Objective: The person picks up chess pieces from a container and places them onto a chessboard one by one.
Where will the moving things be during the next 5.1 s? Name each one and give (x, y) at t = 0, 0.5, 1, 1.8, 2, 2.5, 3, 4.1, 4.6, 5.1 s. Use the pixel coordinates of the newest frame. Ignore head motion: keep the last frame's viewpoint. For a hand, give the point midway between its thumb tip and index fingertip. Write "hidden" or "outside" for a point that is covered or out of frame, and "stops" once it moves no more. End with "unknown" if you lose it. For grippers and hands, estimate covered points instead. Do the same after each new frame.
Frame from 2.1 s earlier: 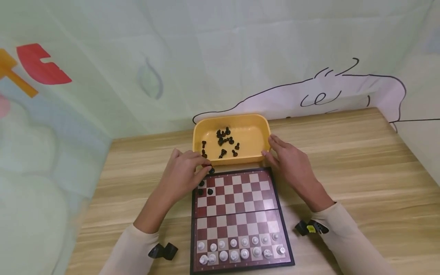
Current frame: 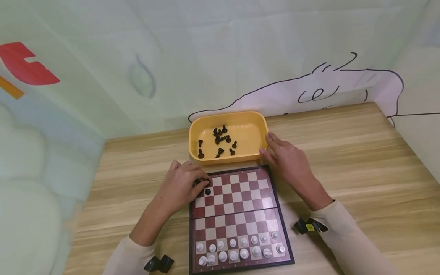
left hand: (200, 180) (201, 180) (201, 180) (201, 180) (199, 177) (192, 168) (191, 155) (191, 142) stops

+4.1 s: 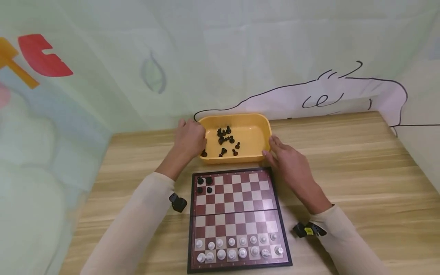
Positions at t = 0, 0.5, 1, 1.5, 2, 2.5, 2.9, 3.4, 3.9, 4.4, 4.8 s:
black chess pawn: hidden hidden hidden (210, 140) (211, 136) (215, 137) (218, 138) (219, 143) (218, 147) (214, 153) (212, 160)

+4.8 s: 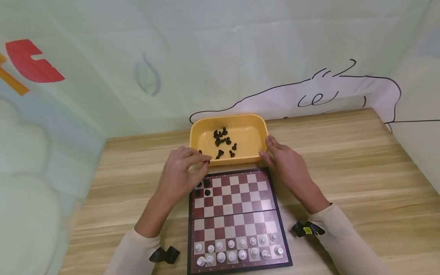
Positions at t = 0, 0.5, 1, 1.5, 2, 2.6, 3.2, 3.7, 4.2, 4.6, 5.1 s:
black chess pawn: (209, 162) (213, 172) (217, 182) (219, 186) (218, 189) stops
left hand: (201, 161) (205, 172) (209, 181) (210, 186) (210, 188) (211, 190) (211, 189) (211, 188) (207, 174) (203, 159) (200, 147)

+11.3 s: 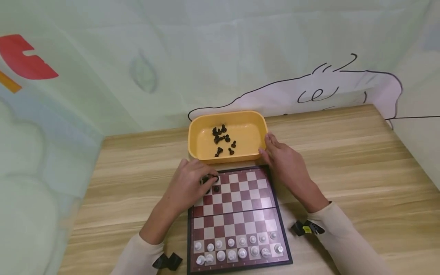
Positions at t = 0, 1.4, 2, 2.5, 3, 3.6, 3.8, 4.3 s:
left hand: (209, 176) (209, 179) (209, 179) (208, 178) (208, 171) (208, 156) (208, 152) (210, 145)

